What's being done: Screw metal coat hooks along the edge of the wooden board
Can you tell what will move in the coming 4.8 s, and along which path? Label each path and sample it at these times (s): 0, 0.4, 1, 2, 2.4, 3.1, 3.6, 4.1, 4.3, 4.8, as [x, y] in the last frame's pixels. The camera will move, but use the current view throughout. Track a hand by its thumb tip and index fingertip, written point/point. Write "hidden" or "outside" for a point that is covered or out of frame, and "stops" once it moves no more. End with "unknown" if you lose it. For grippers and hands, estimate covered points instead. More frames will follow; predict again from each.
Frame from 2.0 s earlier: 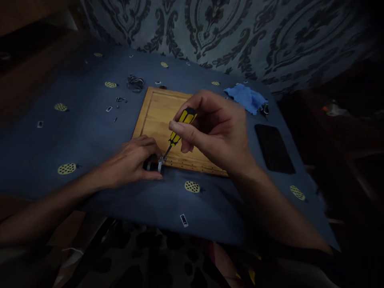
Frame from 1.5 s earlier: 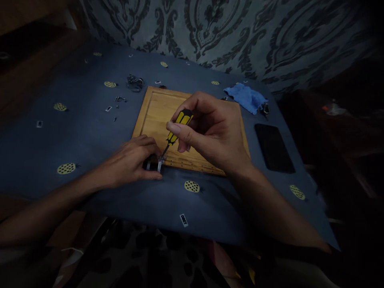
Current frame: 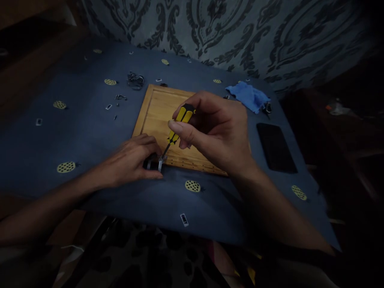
yellow and black screwdriver: [176, 130] [175, 130] [175, 132] [173, 136] [190, 119] [178, 127] [173, 129] stops
right hand: [159, 125]/[180, 124] [158, 130]/[176, 126] [157, 144]/[174, 132] [153, 140]/[177, 144] [166, 110]/[199, 129] [160, 126]/[179, 131] [155, 133]/[174, 134] [156, 142]/[174, 139] [153, 141]/[178, 140] [157, 140]/[163, 137]

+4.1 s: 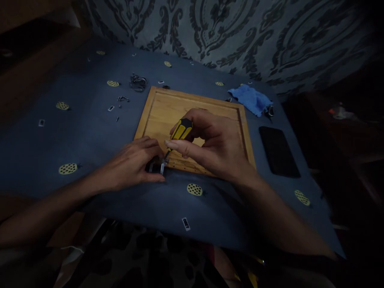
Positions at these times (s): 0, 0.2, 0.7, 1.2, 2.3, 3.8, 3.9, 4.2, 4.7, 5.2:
yellow and black screwdriver: [178, 136] [177, 136] [178, 136] [180, 136] [192, 134] hidden [178, 146] [183, 138] [178, 141] [169, 149]
left hand: [167, 176]/[163, 161] [167, 177]/[164, 161] [167, 176]/[163, 161] [168, 177]/[164, 160] [166, 179]/[163, 162] [171, 176]/[175, 158] [171, 176]/[173, 157] [171, 177]/[162, 162] [170, 178]/[164, 162] [168, 175]/[165, 160]
right hand: [161, 147]/[178, 143] [158, 146]/[182, 144] [162, 145]/[167, 141] [163, 145]/[172, 145] [174, 131]/[186, 136] unknown

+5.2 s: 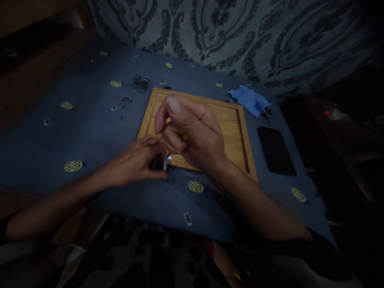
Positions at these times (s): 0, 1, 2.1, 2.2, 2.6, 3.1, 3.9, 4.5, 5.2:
yellow and black screwdriver: [179, 144] [199, 135] [181, 144] [181, 144] [204, 131] [191, 142] [202, 140] [199, 136] [177, 133]
left hand: [171, 172]/[168, 159] [170, 175]/[165, 160] [173, 174]/[169, 159] [174, 174]/[169, 159] [172, 175]/[167, 159] [173, 175]/[167, 159] [161, 175]/[160, 155] [159, 174]/[160, 156] [156, 173]/[156, 151]
right hand: [178, 74]/[159, 131] [190, 74]/[187, 129] [173, 87]/[167, 140] [164, 91]/[164, 139] [197, 72]/[193, 124] [203, 72]/[180, 135] [211, 81]/[189, 136] [202, 84]/[192, 131] [187, 64]/[169, 127]

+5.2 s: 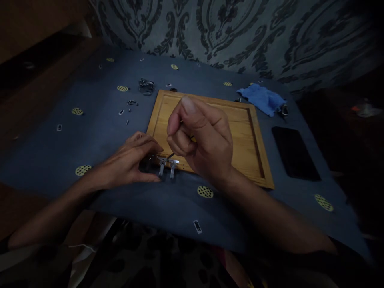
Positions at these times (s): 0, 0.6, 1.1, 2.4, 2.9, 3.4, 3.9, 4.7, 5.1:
yellow and black screwdriver: [187, 142] [189, 145] [180, 144] [162, 147] [164, 144] [167, 141] stops
left hand: [163, 179]/[163, 155] [169, 179]/[165, 160] [168, 180]/[165, 160] [168, 180]/[164, 162] [167, 181]/[163, 162] [167, 180]/[161, 162] [168, 179]/[160, 163] [167, 179]/[160, 163] [168, 180]/[164, 161]

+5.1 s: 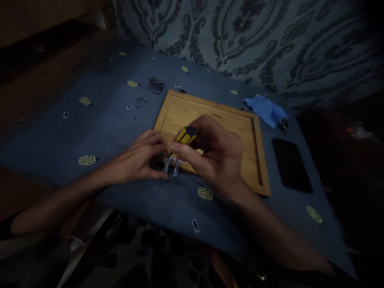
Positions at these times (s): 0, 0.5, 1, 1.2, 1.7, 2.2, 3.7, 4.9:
yellow and black screwdriver: [182, 140] [203, 137] [193, 141] [197, 141] [191, 142] [188, 141] [209, 147] [197, 146]
right hand: [164, 145]/[181, 146] [196, 127]/[207, 136] [184, 136]/[196, 140] [188, 134]/[200, 140] [177, 140]/[192, 143] [182, 97]/[193, 142] [234, 89]/[218, 149] [211, 100]/[202, 151]

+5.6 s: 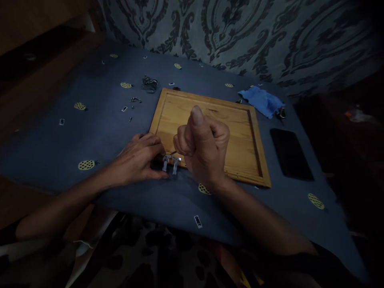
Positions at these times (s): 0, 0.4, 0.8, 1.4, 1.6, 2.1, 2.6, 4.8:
yellow and black screwdriver: [186, 145] [233, 119] [225, 128] [190, 132] [197, 131] [227, 124] [228, 136] [187, 137]
left hand: [170, 175]/[165, 158] [165, 168]/[162, 147] [152, 158]/[154, 143] [155, 173]/[161, 149] [163, 174]/[167, 145] [185, 178]/[181, 154] [183, 176]/[178, 157] unknown
right hand: [188, 106]/[191, 152] [283, 50]/[249, 114] [260, 92]/[233, 121] [197, 135]/[195, 132] [202, 134]/[202, 131] [232, 115]/[230, 117] [236, 125]/[224, 127] [197, 142]/[193, 139]

